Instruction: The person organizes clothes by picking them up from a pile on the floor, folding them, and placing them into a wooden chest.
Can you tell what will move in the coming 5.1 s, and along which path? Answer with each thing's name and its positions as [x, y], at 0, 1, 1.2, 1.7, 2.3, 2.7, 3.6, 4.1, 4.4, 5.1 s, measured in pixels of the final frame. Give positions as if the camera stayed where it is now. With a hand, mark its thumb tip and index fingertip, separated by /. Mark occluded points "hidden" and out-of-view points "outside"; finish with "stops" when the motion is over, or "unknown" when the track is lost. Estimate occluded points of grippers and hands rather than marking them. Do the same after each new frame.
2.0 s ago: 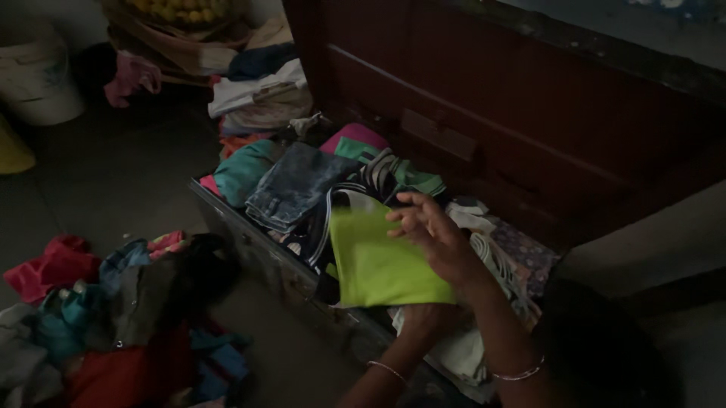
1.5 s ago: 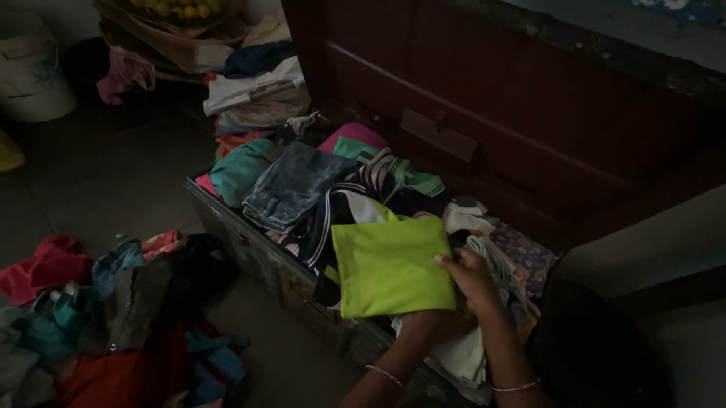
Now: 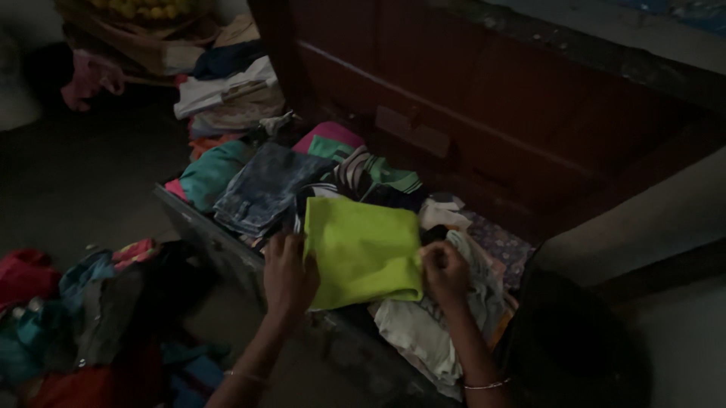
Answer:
lime green polo shirt: [363, 253] [355, 256] [356, 256] [357, 266] [390, 143] [364, 206] [372, 202] [371, 204] [370, 202] [356, 218]
left hand: [312, 252]/[301, 234] [300, 280]/[296, 292] [301, 288]/[287, 277] [299, 300]/[293, 284] [371, 160]/[396, 164] [305, 172]/[341, 191] [345, 181]/[338, 153] [369, 216]/[347, 182] [366, 223]/[348, 189] outside
right hand: [422, 250]/[425, 255] [402, 290]/[412, 282] [408, 266]/[420, 262] [394, 268]/[390, 261] [423, 167]/[406, 152] [363, 264]/[357, 238] [355, 259]/[356, 250] [377, 232]/[399, 205] [376, 227]/[398, 205] [406, 217]/[411, 224]

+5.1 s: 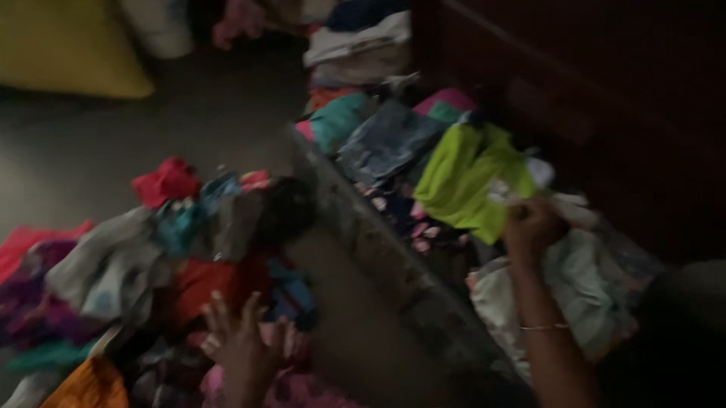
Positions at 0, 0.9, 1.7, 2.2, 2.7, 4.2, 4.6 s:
dark grey collared shirt: [238, 221] [238, 221] [345, 258] [403, 341] [364, 346] [399, 327] [417, 298]
left hand: [284, 316]/[252, 294] [191, 371]/[170, 350] [400, 372]/[407, 358] [395, 350]/[409, 343] [365, 350]/[385, 342] [369, 296]/[400, 304] [367, 265]/[402, 272]
right hand: [520, 204]/[522, 212] [257, 293]/[246, 272] [374, 275]/[361, 256] [423, 405]/[421, 362] unknown

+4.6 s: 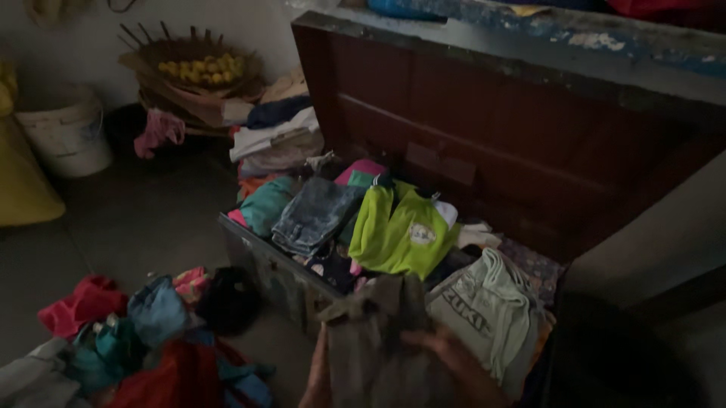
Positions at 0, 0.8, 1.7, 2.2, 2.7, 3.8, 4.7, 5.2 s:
dark grey collared shirt: [380, 340] [394, 210] [404, 202] [401, 208] stops
red-orange blouse: [176, 377] [176, 377] [176, 377] [176, 377] [176, 377] [279, 354] [337, 378] [322, 389]
left hand: [324, 321]/[360, 319] [391, 285]/[383, 264] [391, 270]/[379, 241] [398, 331]/[375, 301] outside outside/[230, 397] [311, 389]/[306, 380] outside/[339, 383]
right hand: [411, 330]/[409, 317] [377, 210]/[394, 181] [376, 209]/[393, 194] [379, 231]/[402, 210] [195, 355]/[193, 340] [334, 325]/[313, 318] [373, 356]/[362, 350] [342, 364]/[345, 361]

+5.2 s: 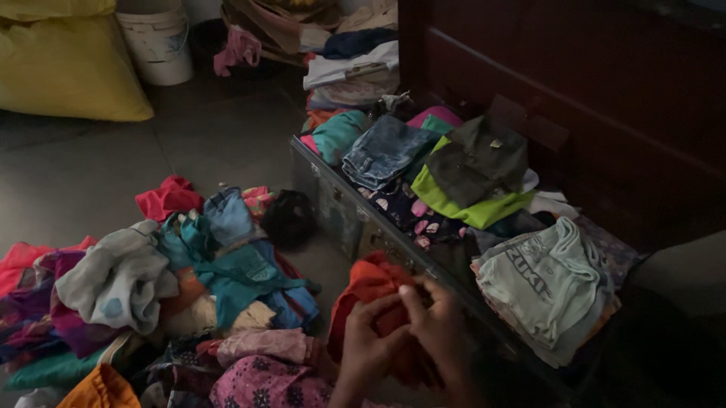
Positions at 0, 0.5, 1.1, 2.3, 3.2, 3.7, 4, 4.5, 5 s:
red-orange blouse: [377, 306] [420, 289] [397, 334] [422, 317] [403, 303] [480, 281] [543, 228] [593, 240] [605, 169]
left hand: [407, 326]/[396, 302] [338, 304]/[340, 291] [398, 284]/[389, 280] [391, 285]/[378, 273] [440, 258]/[448, 234] [420, 323]/[422, 308] [434, 267]/[442, 251] [504, 310]/[486, 301] [466, 170]/[482, 155]
right hand: [404, 285]/[404, 285] [487, 259]/[480, 265] [410, 287]/[408, 290] [441, 262]/[433, 248] [439, 279]/[429, 239] [553, 222]/[546, 208] [651, 176]/[647, 180] [710, 151]/[700, 163] outside/[709, 191]

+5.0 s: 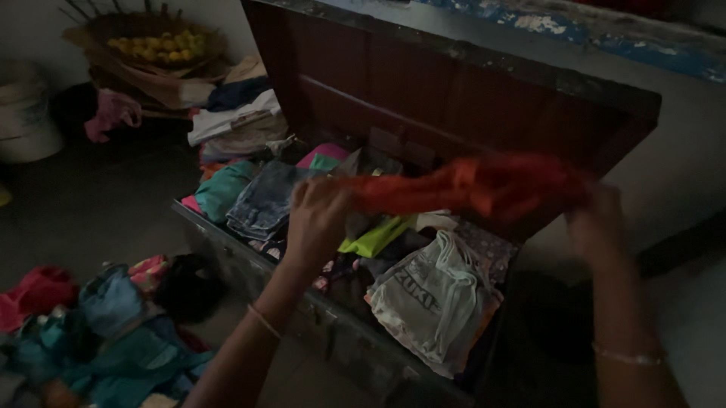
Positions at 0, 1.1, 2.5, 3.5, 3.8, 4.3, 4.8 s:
red-orange blouse: [465, 189] [401, 252] [344, 241] [462, 200] [468, 227] [467, 217] [461, 221]
left hand: [342, 212]/[352, 196] [382, 264]/[362, 230] [418, 316]/[381, 321] [415, 316]/[393, 265] [414, 312]/[396, 262] [466, 272]/[459, 253] [474, 275]/[456, 239]
right hand: [558, 189]/[548, 195] [417, 283]/[432, 256] [396, 239]/[403, 238] [502, 209]/[494, 204] [506, 239]/[515, 243] [451, 233]/[466, 235] [452, 236]/[469, 234]

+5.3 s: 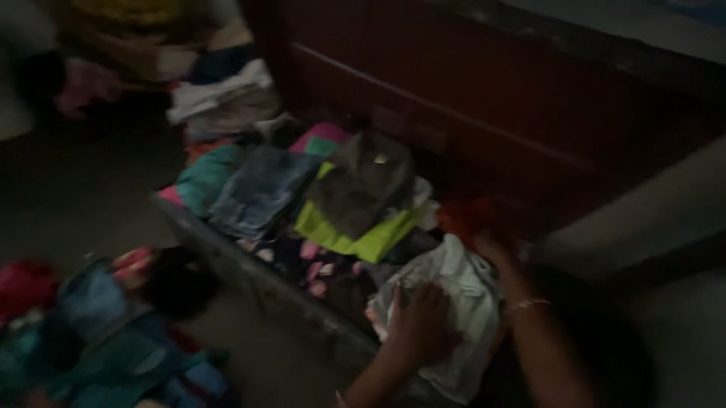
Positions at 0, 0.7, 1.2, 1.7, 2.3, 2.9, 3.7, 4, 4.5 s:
blue garment with red trim: [202, 380] [202, 380] [204, 383] [260, 335] [260, 367] [303, 372] [375, 311] [409, 281] [439, 287]
teal garment with strap: [130, 368] [130, 368] [130, 368] [190, 351] outside outside stops
left hand: [462, 339]/[445, 297] [133, 404]/[126, 403] outside/[123, 407] [249, 405]/[246, 397] [267, 380]/[281, 378] outside/[183, 398] [299, 351]/[291, 337] [305, 376]/[300, 376] [371, 406]/[368, 382]
right hand: [469, 233]/[487, 226] [222, 396]/[225, 367] [205, 398]/[220, 380] [268, 352]/[281, 332] outside/[267, 356] [385, 329]/[380, 275] [473, 245]/[438, 231] [515, 210]/[491, 201] [542, 230]/[515, 236]

